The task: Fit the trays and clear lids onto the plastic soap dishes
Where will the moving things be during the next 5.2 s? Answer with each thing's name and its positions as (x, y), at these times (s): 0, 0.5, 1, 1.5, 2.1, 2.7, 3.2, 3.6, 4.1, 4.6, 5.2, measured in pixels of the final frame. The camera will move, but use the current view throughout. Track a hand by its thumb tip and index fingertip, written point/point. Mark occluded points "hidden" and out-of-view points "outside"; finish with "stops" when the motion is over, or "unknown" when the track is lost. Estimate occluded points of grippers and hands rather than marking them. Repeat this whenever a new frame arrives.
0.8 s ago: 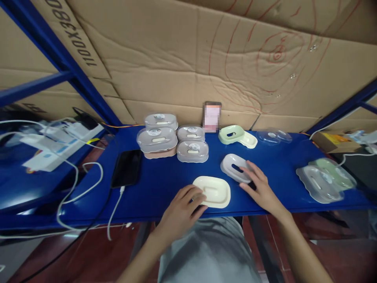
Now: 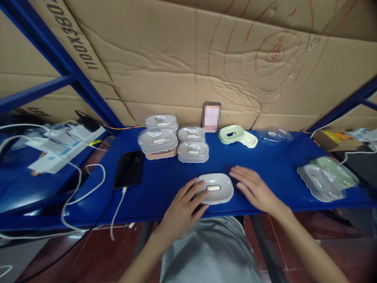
grey slotted soap tray: (214, 188) (213, 187) (214, 190) (210, 190) (209, 190) (205, 142) (191, 128) stops
clear lid with sticker: (269, 137) (265, 151) (222, 185) (211, 188) (209, 188) (204, 139) (191, 125) stops
green slotted soap tray: (231, 134) (231, 134) (231, 134) (231, 134) (231, 134) (231, 134) (222, 135) (250, 139) (226, 157) (214, 188) (203, 196)
left hand: (205, 205)/(210, 193) (205, 204)/(210, 192) (201, 203)/(200, 178) (201, 203)/(201, 179) (201, 203)/(202, 180) (197, 197)/(198, 178) (198, 199)/(203, 187) (199, 199)/(204, 190) (201, 202)/(205, 183) (207, 214)/(207, 190) (201, 201)/(206, 191)
right hand: (239, 182)/(230, 171) (260, 156)/(264, 145) (233, 197)/(225, 177) (212, 209)/(203, 190) (212, 207)/(202, 188) (207, 155)/(204, 133) (219, 133)/(217, 123) (249, 157)/(250, 149) (236, 173)/(231, 162) (223, 183)/(216, 170) (244, 154)/(244, 145)

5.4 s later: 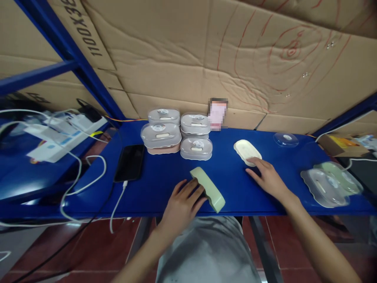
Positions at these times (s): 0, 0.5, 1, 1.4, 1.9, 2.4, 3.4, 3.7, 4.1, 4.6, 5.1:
green slotted soap tray: (207, 189) (208, 176) (201, 180) (201, 180) (208, 187) (209, 188) (211, 190) (208, 191) stops
cream soap dish base: (247, 153) (245, 160) (239, 166) (212, 195) (210, 200) hidden hidden hidden hidden hidden hidden
clear lid with sticker: (286, 140) (286, 140) (286, 140) (286, 140) (286, 140) (286, 140) (218, 184) (209, 188) stops
left hand: (200, 197)/(204, 192) (199, 204)/(207, 201) (198, 195)/(202, 188) (194, 194)/(196, 188) (205, 203)/(208, 197) (203, 203)/(207, 198) (202, 205)/(198, 174) (203, 205)/(197, 173) (202, 205)/(200, 176) stops
right hand: (248, 170)/(246, 161) (217, 196)/(210, 184) (242, 181)/(238, 173) (221, 206)/(220, 190) (219, 203)/(216, 190) (239, 179)/(233, 165) (226, 194)/(218, 172) (210, 207)/(202, 185) (212, 210)/(202, 189) stops

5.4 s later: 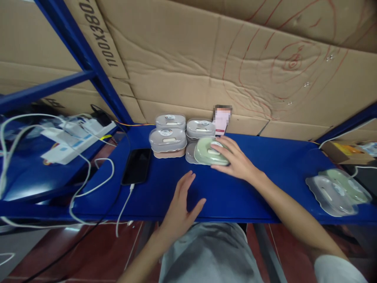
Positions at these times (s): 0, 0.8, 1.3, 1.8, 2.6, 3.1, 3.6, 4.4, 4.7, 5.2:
green slotted soap tray: (212, 153) (204, 146) (204, 146) (204, 146) (204, 146) (204, 146) (204, 146) (208, 146) (229, 154) (233, 155)
clear lid with sticker: (213, 149) (204, 142) (204, 142) (204, 142) (204, 142) (204, 142) (204, 142) (209, 142) (231, 149) (261, 141)
grey slotted soap tray: (330, 197) (324, 191) (230, 199) (221, 200) (226, 195) (250, 139) stops
clear lid with sticker: (332, 193) (324, 186) (230, 195) (221, 193) (278, 137) stops
cream soap dish base: hidden hidden hidden hidden (222, 211) (225, 196) (249, 174) (261, 170) stops
green slotted soap tray: (350, 187) (350, 187) (350, 187) (350, 187) (350, 187) (350, 187) (288, 165) (278, 157) (312, 152) (312, 152)
clear lid with sticker: (351, 184) (351, 184) (351, 184) (351, 184) (351, 184) (351, 184) (288, 161) (288, 143) stops
cream soap dish base: hidden hidden hidden hidden hidden hidden hidden (265, 160) (299, 164) (299, 164)
left hand: (202, 199)/(195, 175) (205, 202)/(210, 190) (208, 211)/(212, 186) (209, 209)/(211, 184) (209, 209)/(214, 191) (208, 207)/(211, 205) (235, 180)/(234, 178) (210, 153)/(211, 139) (228, 165)/(236, 152) (228, 168)/(234, 162)
right hand: (212, 169)/(209, 148) (309, 194)/(323, 183) (236, 213)/(227, 202) (231, 209)/(225, 197) (222, 211)/(216, 198) (292, 170)/(295, 160) (283, 158)/(285, 150) (257, 157)/(254, 146) (233, 167)/(232, 146) (254, 149)/(248, 142)

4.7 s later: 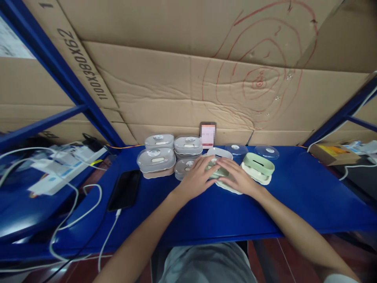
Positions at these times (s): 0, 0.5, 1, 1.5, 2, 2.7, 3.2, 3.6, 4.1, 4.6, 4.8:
grey slotted soap tray: (188, 145) (188, 145) (188, 145) (188, 145) (188, 145) (188, 145) (200, 157) (219, 169) (219, 165) (238, 149) (238, 151)
clear lid with sticker: (188, 142) (188, 142) (188, 142) (188, 142) (188, 142) (188, 142) (200, 154) (219, 165) (238, 153) hidden hidden
green slotted soap tray: (213, 167) (219, 168) (223, 167) (229, 170) (235, 167) (242, 167) stops
cream soap dish base: hidden (229, 178) (233, 177) (236, 176) (240, 175) stops
clear lid with sticker: (213, 164) (242, 152) (241, 150) (241, 150) (241, 150) (241, 150) (241, 150) (241, 150) hidden hidden hidden
grey soap dish with slotted tray: (185, 169) (185, 169) (194, 168) (198, 189) (198, 188) (216, 188) stops
clear lid with sticker: (186, 165) (186, 165) (193, 165) (201, 170) (204, 170) stops
left hand: (216, 179)/(222, 165) (216, 182)/(222, 175) (203, 176)/(207, 158) (208, 178)/(209, 169) (200, 194)/(198, 184) (200, 161)/(202, 154) (198, 165)/(205, 153) (216, 182)/(211, 151) (217, 175)/(209, 151) (216, 173)/(209, 171) (213, 173)/(208, 169)
right hand: (219, 181)/(216, 160) (239, 160)/(234, 154) (227, 173)/(222, 171) (226, 174)/(228, 173) (234, 164)/(231, 162) (229, 169)/(224, 163) (223, 176)/(223, 158) (227, 176)/(223, 159) (224, 179)/(218, 166) (236, 161)/(233, 149) (223, 179)/(216, 169)

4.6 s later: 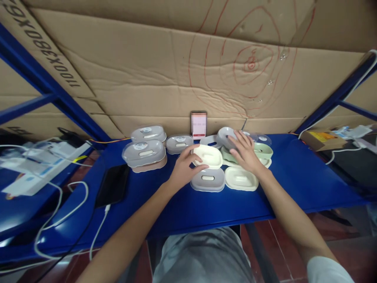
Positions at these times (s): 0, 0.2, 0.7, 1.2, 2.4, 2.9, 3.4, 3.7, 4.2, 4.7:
cream soap dish base: (208, 156) (207, 154) (232, 132) stops
grey soap dish with slotted tray: (208, 179) (208, 179) (208, 179) (210, 187) stops
grey slotted soap tray: (180, 145) (180, 145) (181, 147) (182, 148) (201, 164) (206, 162) (206, 160) (227, 141) (257, 134) (259, 140)
clear lid with sticker: (180, 141) (180, 141) (181, 143) (182, 144) (205, 161) (238, 139) (277, 140) stops
cream soap dish base: hidden hidden hidden hidden hidden hidden hidden (212, 164) (222, 156) (239, 156)
left hand: (208, 164)/(201, 163) (205, 164)/(200, 160) (188, 154)/(189, 146) (191, 157)/(188, 144) (206, 175)/(206, 155) (205, 174)/(207, 162) (207, 173)/(209, 161) (205, 170)/(207, 155) (217, 164)/(217, 163) (229, 165)/(233, 154)
right hand: (229, 151)/(225, 139) (215, 170)/(208, 160) (232, 149)/(229, 139) (206, 203)/(198, 183) (214, 176)/(213, 156) (240, 142)/(242, 132) (213, 174)/(206, 163) (229, 153)/(226, 146) (259, 137)/(260, 134) (247, 144)/(246, 136)

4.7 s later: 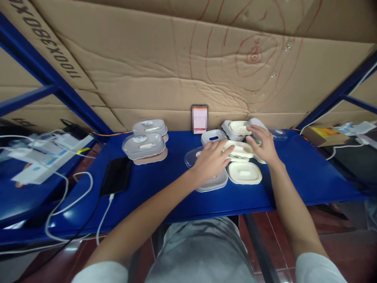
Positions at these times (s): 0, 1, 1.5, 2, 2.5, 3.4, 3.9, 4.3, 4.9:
cream soap dish base: (238, 149) (229, 149) stops
grey slotted soap tray: (144, 146) (206, 151) (202, 148) (211, 130) (237, 125) stops
clear lid with sticker: (143, 141) (206, 145) (235, 128) hidden hidden hidden (229, 132) stops
cream soap dish base: hidden hidden (205, 160) (201, 152) (204, 153) (238, 119) (242, 119) stops
pink soap dish with slotted tray: (150, 158) (150, 158) (150, 158) (150, 158) (150, 158) (158, 153) (178, 146) (197, 150) (196, 150)
clear lid with sticker: hidden (154, 150) (154, 150) (154, 150) (154, 150) (156, 149) (178, 143) (200, 148) (240, 119)
left hand: (228, 158)/(232, 148) (205, 163)/(204, 134) (201, 160)/(201, 152) (202, 162)/(196, 136) (196, 157)/(198, 157) (170, 151)/(162, 136) (183, 158)/(178, 138) (202, 164)/(199, 140) (198, 157)/(203, 154)
right hand: (247, 138)/(246, 130) (211, 159)/(205, 141) (239, 132)/(238, 123) (227, 142)/(222, 136) (231, 139)/(228, 127) (239, 133)/(236, 127) (225, 143)/(221, 126) (208, 161)/(204, 148) (249, 125)/(251, 114)

